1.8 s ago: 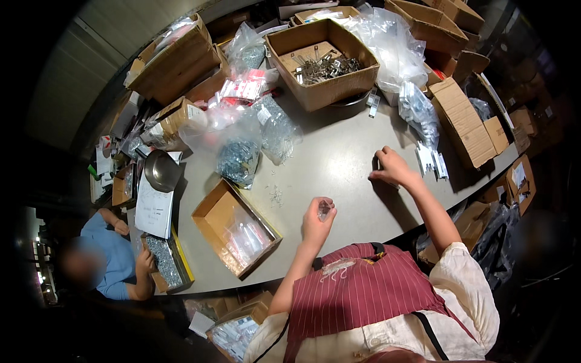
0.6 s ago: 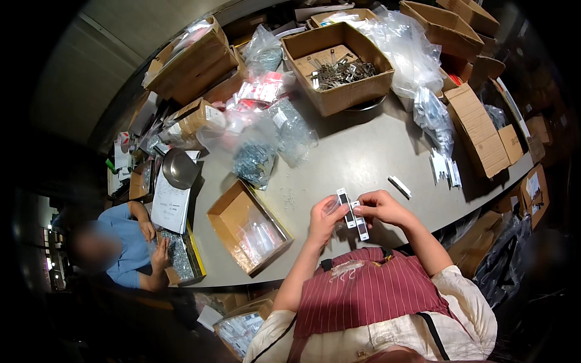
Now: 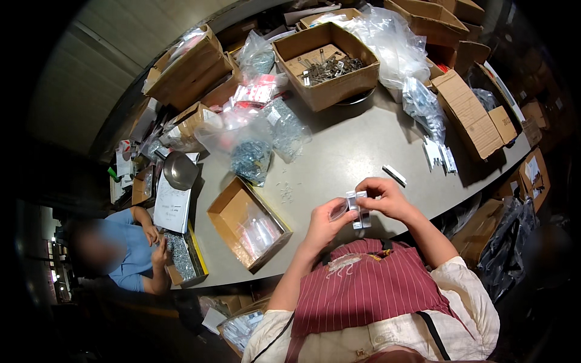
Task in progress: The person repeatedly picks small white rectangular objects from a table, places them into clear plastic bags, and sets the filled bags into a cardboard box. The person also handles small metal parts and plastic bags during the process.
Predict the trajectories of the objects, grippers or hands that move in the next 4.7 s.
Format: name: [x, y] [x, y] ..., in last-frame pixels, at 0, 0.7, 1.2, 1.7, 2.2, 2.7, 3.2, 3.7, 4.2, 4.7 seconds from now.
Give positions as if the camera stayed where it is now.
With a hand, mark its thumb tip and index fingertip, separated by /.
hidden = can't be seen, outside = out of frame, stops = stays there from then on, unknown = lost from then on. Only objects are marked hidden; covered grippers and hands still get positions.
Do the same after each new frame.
small clear zip bag: [339, 211] [343, 224] [344, 201] [332, 221] [269, 297] hidden hidden hidden hidden hidden
white rectangular latch: [353, 209] [340, 209] [341, 201] [302, 255] [267, 298] hidden hidden hidden hidden hidden
white rectangular latch: [364, 210] [347, 208] [348, 200] [308, 256] [272, 300] hidden hidden hidden hidden hidden
small clear zip bag: hidden hidden hidden hidden hidden hidden [266, 235] [303, 230] [311, 244] [321, 240]
few small screws: hidden hidden hidden hidden hidden hidden hidden [292, 203] [297, 199] [336, 189]
left hand: [355, 214]/[353, 205] [362, 218]/[360, 206] [348, 209]/[350, 199] [324, 217]/[322, 218] [259, 306]/[258, 307] [265, 322]/[264, 324] [264, 249]/[242, 242] [292, 231]/[291, 229] [303, 239]/[301, 236] [319, 226]/[316, 227]
right hand: [359, 199]/[358, 195] [354, 208]/[345, 198] [356, 202]/[356, 197] [337, 218]/[335, 210] [286, 267]/[279, 262] [264, 217]/[260, 210] [269, 221]/[272, 223] [306, 195]/[312, 185] [315, 189]/[311, 188] [360, 176]/[351, 167]

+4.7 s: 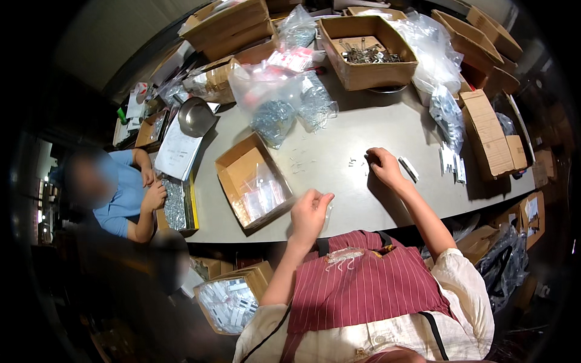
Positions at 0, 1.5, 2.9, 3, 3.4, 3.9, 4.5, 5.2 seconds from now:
white rectangular latch: [409, 169] [409, 169] [409, 169] [409, 169] [409, 169] [409, 169] [408, 162] [377, 169]
white rectangular latch: hidden hidden hidden hidden [443, 152] [411, 156] [411, 162] [381, 171]
small clear zip bag: [327, 213] [351, 199] [349, 192] [351, 190] [355, 196] [353, 197] [353, 198] [368, 191]
few small screws: [353, 162] [353, 162] [358, 173] [357, 175] hidden hidden hidden hidden
left hand: [328, 199]/[325, 200] [350, 199]/[350, 185] [352, 196]/[350, 184] [353, 196]/[350, 184] [360, 201]/[358, 184] [357, 199]/[357, 185] [357, 199]/[358, 184] [375, 192]/[365, 179]
right hand: [375, 163]/[368, 153] [367, 216]/[350, 202] [359, 182]/[362, 179] [359, 185]/[358, 181] [431, 160]/[446, 150] [412, 171]/[414, 160] [411, 167]/[413, 160] [379, 177]/[384, 158]

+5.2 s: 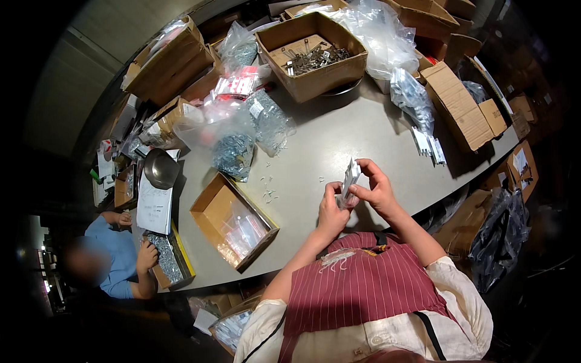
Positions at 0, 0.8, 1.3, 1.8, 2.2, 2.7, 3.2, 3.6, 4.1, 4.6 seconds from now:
white rectangular latch: [348, 181] [337, 204] [339, 212] [283, 278] hidden hidden hidden hidden hidden hidden
white rectangular latch: [353, 179] [342, 203] [344, 205] [297, 261] hidden hidden hidden hidden hidden hidden
small clear zip bag: [346, 201] [338, 203] [340, 202] [293, 261] hidden hidden hidden hidden hidden hidden
small clear zip bag: hidden hidden hidden hidden hidden hidden [301, 235] [323, 216] [325, 236] [321, 229]
few small screws: hidden hidden hidden hidden hidden hidden hidden hidden [284, 190] [300, 189]
left hand: [353, 200]/[340, 189] [346, 208]/[346, 182] [325, 196]/[324, 192] [278, 259]/[277, 259] [237, 344]/[235, 343] [261, 290]/[257, 288] [287, 236]/[268, 219] [310, 224]/[301, 213] [309, 233]/[309, 225] [309, 229]/[311, 225]
right hand: [351, 189]/[352, 166] [350, 204]/[347, 196] [344, 198]/[346, 188] [304, 249]/[300, 247] [254, 229]/[245, 216] [245, 205]/[236, 205] [296, 221]/[292, 220] [337, 215]/[333, 205] [290, 197]/[289, 188] [302, 193]/[305, 189]

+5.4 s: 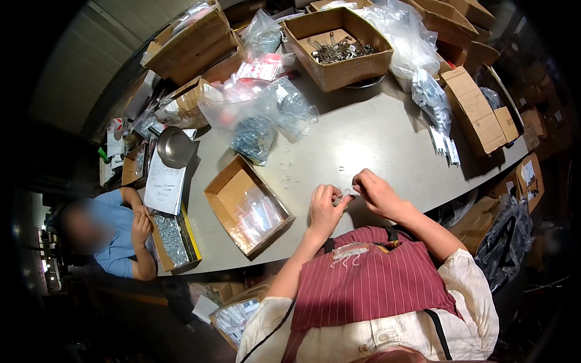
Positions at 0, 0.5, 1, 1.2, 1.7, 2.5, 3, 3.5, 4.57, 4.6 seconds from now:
small clear zip bag: [344, 195] [345, 196] [344, 193] [350, 193] [363, 191] [357, 188] [380, 191] [376, 196] [363, 200] [362, 200]
white rectangular latch: hidden hidden hidden hidden [388, 175] [381, 170] [376, 167] [375, 170] [360, 168] [359, 168]
white rectangular latch: hidden hidden hidden hidden hidden [433, 139] [393, 168] hidden [393, 156] [393, 156]
left hand: [345, 199]/[337, 195] [354, 199]/[343, 192] [348, 198]/[340, 190] [350, 197]/[348, 186] [367, 194]/[364, 183] [364, 188]/[358, 180] [378, 194]/[381, 179] [372, 192]/[375, 176] [366, 198]/[364, 190] [365, 198]/[363, 190]
right hand: [362, 191]/[357, 184] [346, 169]/[347, 165] [353, 180]/[351, 174] [366, 190]/[356, 185] [394, 182]/[387, 171] [411, 156]/[424, 141] [391, 186]/[385, 171] [377, 169]/[377, 163] [360, 173]/[367, 163] [361, 173]/[367, 164]

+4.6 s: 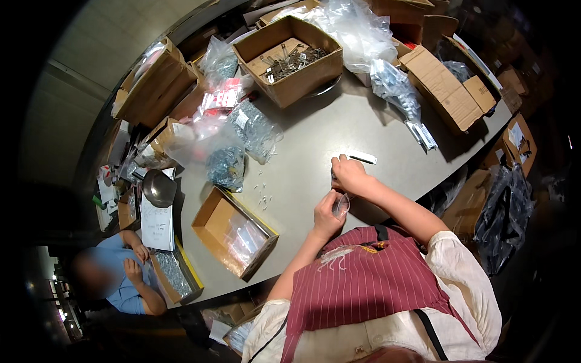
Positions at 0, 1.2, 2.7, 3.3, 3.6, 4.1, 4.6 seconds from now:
small clear zip bag: [341, 206] [312, 195] [328, 211] [345, 215] [348, 230] [348, 236] [331, 218]
white rectangular latch: [334, 174] [335, 198] [325, 211] [339, 217] [343, 234] [344, 239] [328, 218]
white rectangular latch: hidden [344, 195] [332, 210] [351, 218] [354, 233] [355, 237] [334, 218]
left hand: [344, 203]/[340, 196] [322, 194]/[316, 188] [344, 215]/[347, 200] [340, 202]/[352, 199] [343, 214]/[354, 208] [340, 223]/[345, 212] [317, 210]/[316, 207]
right hand: [336, 179]/[340, 169] [342, 187]/[345, 171] [337, 205]/[332, 201] [342, 197]/[338, 191] [347, 212]/[340, 210] [351, 220]/[344, 217] [340, 208]/[338, 202]

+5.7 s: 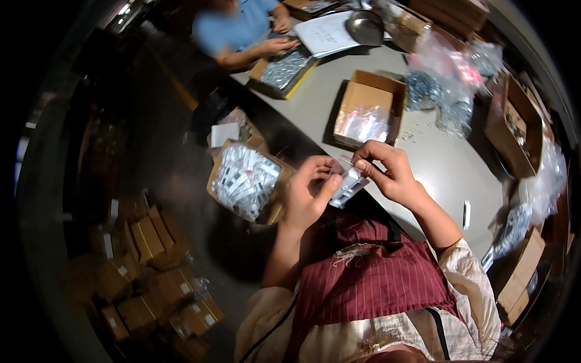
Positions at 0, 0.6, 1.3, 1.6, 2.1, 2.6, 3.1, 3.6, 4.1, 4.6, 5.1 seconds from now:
small clear zip bag: [348, 182] [313, 193] [314, 194] [318, 193] [283, 194] [263, 182] hidden hidden hidden hidden hidden
white rectangular latch: [345, 185] [311, 193] [312, 191] [318, 196] [280, 197] [261, 186] hidden hidden hidden hidden hidden
white rectangular latch: [351, 189] [317, 196] [318, 198] [322, 195] [287, 190] [268, 180] hidden hidden hidden hidden hidden
cardboard box of filled bags: [248, 181] [248, 181] [248, 181] [248, 181] [248, 181] [248, 181] [250, 179] [257, 184] [253, 162] stops
left hand: [338, 174]/[334, 164] [302, 174]/[301, 174] [299, 171]/[303, 174] [299, 167]/[313, 170] [280, 189]/[293, 183] [260, 176]/[274, 163] [205, 187]/[216, 184] [227, 168]/[219, 161] [291, 115]/[293, 106] [382, 114]/[376, 109] [409, 107]/[407, 107]
right hand: [357, 165]/[359, 164] [322, 185]/[323, 176] [334, 189]/[333, 184] [322, 165]/[322, 173] [353, 171]/[342, 172] [385, 185]/[381, 184] [383, 187]/[380, 187] [385, 191]/[381, 192] [381, 190]/[375, 190] [402, 193]/[397, 187] [415, 166]/[430, 148]

